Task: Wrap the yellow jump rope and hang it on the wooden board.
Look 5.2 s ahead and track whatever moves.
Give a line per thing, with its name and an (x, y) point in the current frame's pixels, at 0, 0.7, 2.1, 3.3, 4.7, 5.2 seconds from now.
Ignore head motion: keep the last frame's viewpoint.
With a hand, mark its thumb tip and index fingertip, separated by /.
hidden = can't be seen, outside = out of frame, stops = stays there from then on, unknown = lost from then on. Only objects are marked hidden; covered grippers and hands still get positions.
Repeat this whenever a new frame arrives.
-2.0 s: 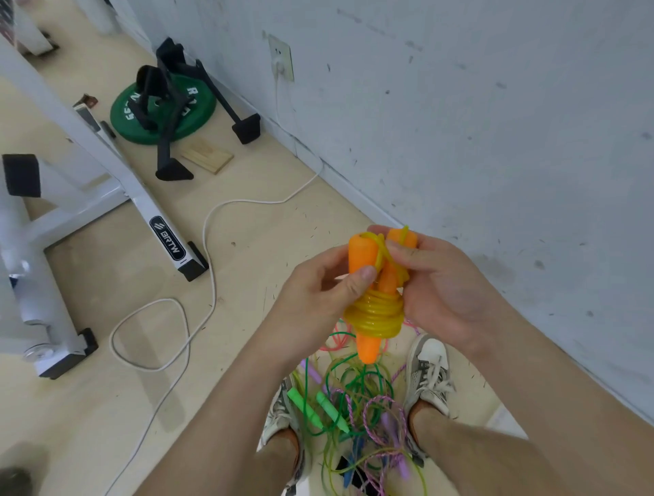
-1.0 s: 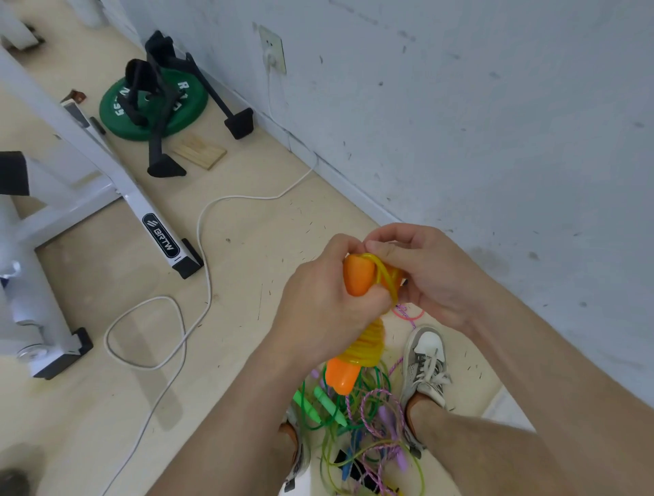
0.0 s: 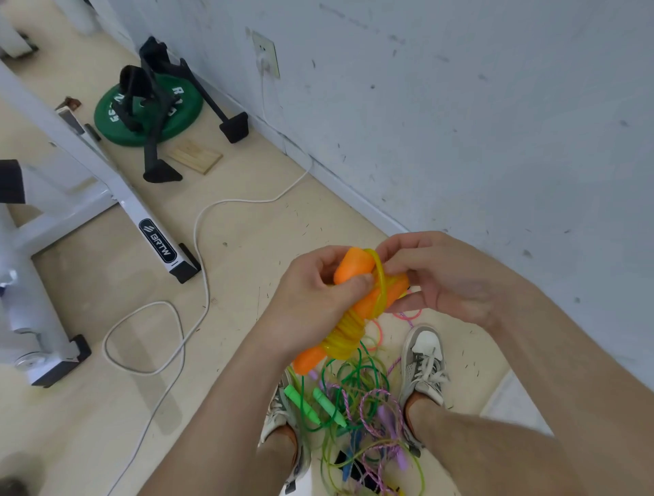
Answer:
yellow jump rope with orange handles: (350, 312) (351, 291) (350, 280) (332, 261) (353, 261) (364, 254)
left hand: (374, 278)/(372, 257) (364, 291)/(360, 260) (361, 281)/(359, 268) (344, 257)/(321, 248) (326, 242)/(333, 255) (339, 257)/(338, 265)
right hand: (377, 277)/(371, 267) (360, 287)/(342, 274) (352, 272)/(352, 258) (318, 259)/(330, 239) (328, 267)/(329, 247) (349, 258)/(353, 241)

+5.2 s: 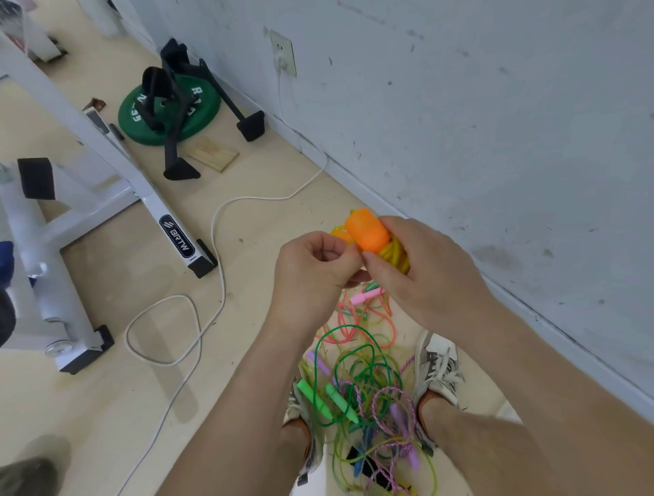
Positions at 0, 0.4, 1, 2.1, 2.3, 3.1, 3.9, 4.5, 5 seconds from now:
yellow jump rope with orange handles: (380, 248) (380, 268) (377, 283) (390, 276) (391, 268) (411, 203) hidden hidden hidden
green jump rope with bright green handles: (344, 384) (344, 384) (344, 384) (351, 384) (350, 379) (336, 354) hidden hidden hidden
left hand: (355, 252)/(354, 260) (371, 269)/(357, 271) (362, 245)/(351, 288) (358, 364)/(360, 343) (356, 379)/(361, 365) (354, 134)/(372, 179) unknown
right hand: (365, 252)/(370, 236) (363, 235)/(370, 263) (357, 225)/(356, 245) (372, 303)/(389, 283) (370, 289)/(389, 274) (362, 233)/(409, 200) unknown

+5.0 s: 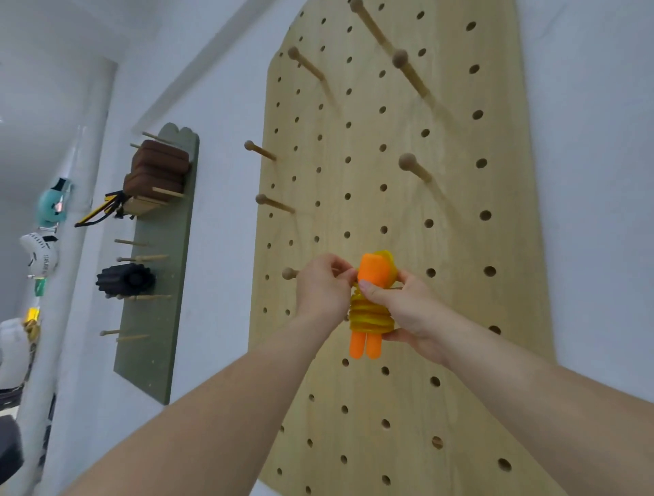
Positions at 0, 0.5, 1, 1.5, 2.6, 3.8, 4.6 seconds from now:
yellow jump rope with orange handles: (371, 307) (360, 305) (366, 308) (357, 294) (360, 303) (363, 312) (360, 322)
left hand: (349, 265)/(353, 267) (343, 274)/(346, 270) (350, 274)/(358, 274) (345, 255)/(355, 261) (346, 266)/(358, 271) (353, 274)/(366, 275) (359, 273)/(370, 275)
right hand: (354, 282)/(371, 273) (343, 290)/(359, 247) (344, 290)/(362, 251) (343, 285)/(353, 252) (344, 294)/(355, 254) (345, 293)/(362, 262) (354, 284)/(372, 272)

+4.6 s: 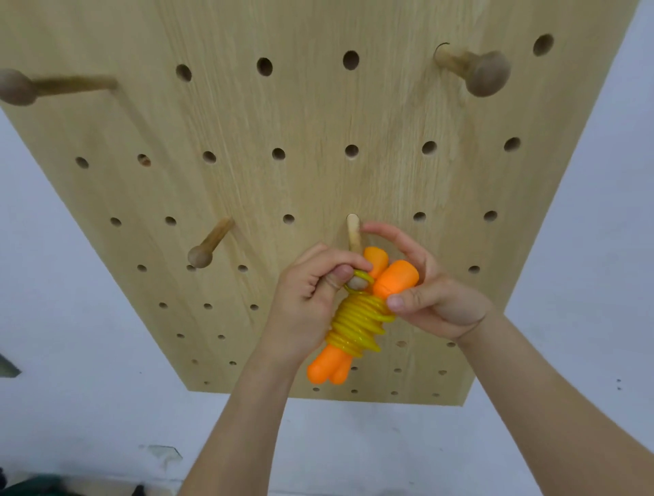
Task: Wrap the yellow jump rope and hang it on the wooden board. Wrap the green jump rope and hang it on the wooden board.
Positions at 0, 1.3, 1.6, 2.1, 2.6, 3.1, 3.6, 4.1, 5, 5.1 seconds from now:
yellow jump rope with orange handles: (360, 317) (359, 295) (361, 289) (358, 292) (344, 291) (342, 288) hidden hidden hidden hidden
left hand: (351, 261)/(371, 264) (347, 225)/(352, 223) (345, 218)/(348, 221) (354, 242)/(332, 216) (353, 253)/(339, 225) (289, 299)/(301, 283) outside outside outside outside
right hand: (377, 312)/(353, 237) (369, 235)/(350, 243) (375, 244)/(340, 252) (377, 255)/(339, 263) (358, 265)/(323, 267) (390, 283)/(338, 305) outside outside outside outside

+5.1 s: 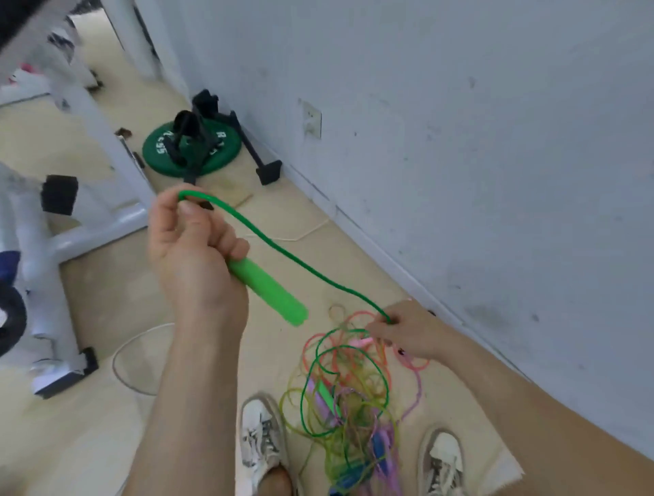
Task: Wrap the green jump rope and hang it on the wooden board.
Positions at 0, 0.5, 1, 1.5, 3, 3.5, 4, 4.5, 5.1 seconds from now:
green jump rope with bright green handles: (296, 281) (376, 283) (334, 254) (396, 280) (350, 285) (364, 241) (395, 269) (378, 252) hidden
purple jump rope: (380, 440) (380, 440) (380, 440) (380, 440) (380, 440) (380, 440) (378, 378) (369, 354) outside
left hand: (203, 200)/(212, 197) (371, 303)/(365, 333) (278, 183)/(298, 208) (399, 288)/(396, 321) (329, 209)/(343, 233) (337, 215)/(334, 212) (391, 266)/(397, 279) (344, 203)/(359, 216) unknown
right hand: (365, 328)/(379, 346) (479, 147)/(435, 164) (349, 335)/(349, 339) (480, 167)/(468, 167) (368, 284)/(364, 293) (401, 211)/(391, 227) (436, 182)/(423, 182) (383, 316)/(379, 288) outside/(552, 416)

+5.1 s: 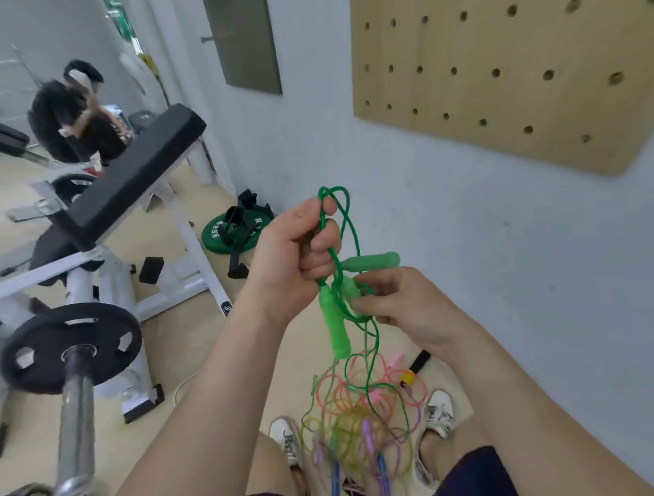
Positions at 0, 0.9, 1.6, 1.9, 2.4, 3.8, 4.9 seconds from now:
green jump rope with bright green handles: (342, 286) (358, 321) (383, 354) (387, 365) (368, 369) (329, 315) (338, 313)
left hand: (319, 205)/(327, 213) (364, 270)/(358, 307) (391, 316)/(383, 326) (395, 336)/(383, 349) (357, 324)/(363, 341) (298, 272)/(300, 277) (345, 309)/(345, 308)
right hand: (345, 305)/(340, 291) (412, 298)/(411, 282) (426, 306)/(415, 287) (412, 317)/(396, 308) (381, 345)/(375, 335) (383, 315)/(378, 308) (348, 287)/(343, 293)

